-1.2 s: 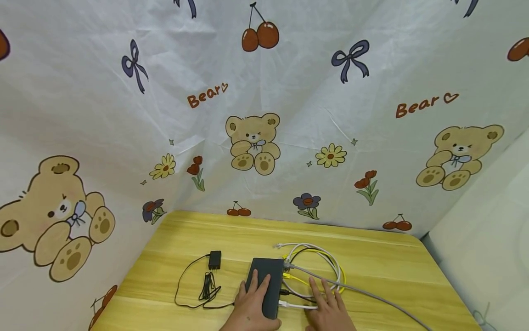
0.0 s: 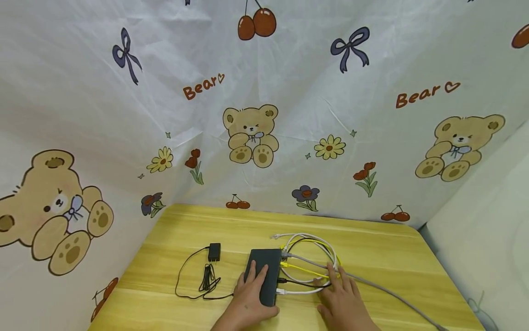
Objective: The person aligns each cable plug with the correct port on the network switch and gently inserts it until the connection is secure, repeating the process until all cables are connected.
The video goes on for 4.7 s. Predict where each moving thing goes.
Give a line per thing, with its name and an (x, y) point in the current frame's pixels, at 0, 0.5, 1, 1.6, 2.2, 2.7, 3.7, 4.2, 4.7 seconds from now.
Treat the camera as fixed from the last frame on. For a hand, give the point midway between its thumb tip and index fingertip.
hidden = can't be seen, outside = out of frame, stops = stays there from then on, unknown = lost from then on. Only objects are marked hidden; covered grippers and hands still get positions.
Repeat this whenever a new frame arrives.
white ethernet cable: (333, 270) (327, 270) (313, 284) (308, 292) (328, 282) (328, 286) (334, 283) (329, 285) (328, 285)
right hand: (319, 296) (314, 293) (308, 295) (309, 305) (295, 321) (277, 312) (299, 302) (288, 305) (277, 290)

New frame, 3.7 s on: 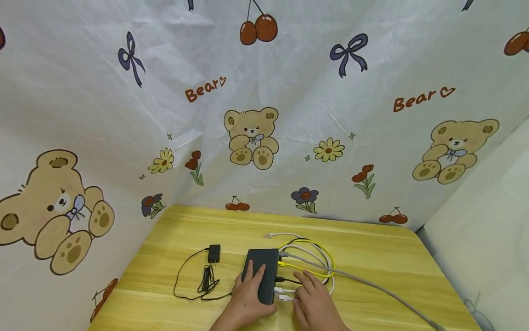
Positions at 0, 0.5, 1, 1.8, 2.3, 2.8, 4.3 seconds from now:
right hand: (298, 303) (288, 305) (277, 291) (285, 297) (284, 302) (284, 305) (288, 305)

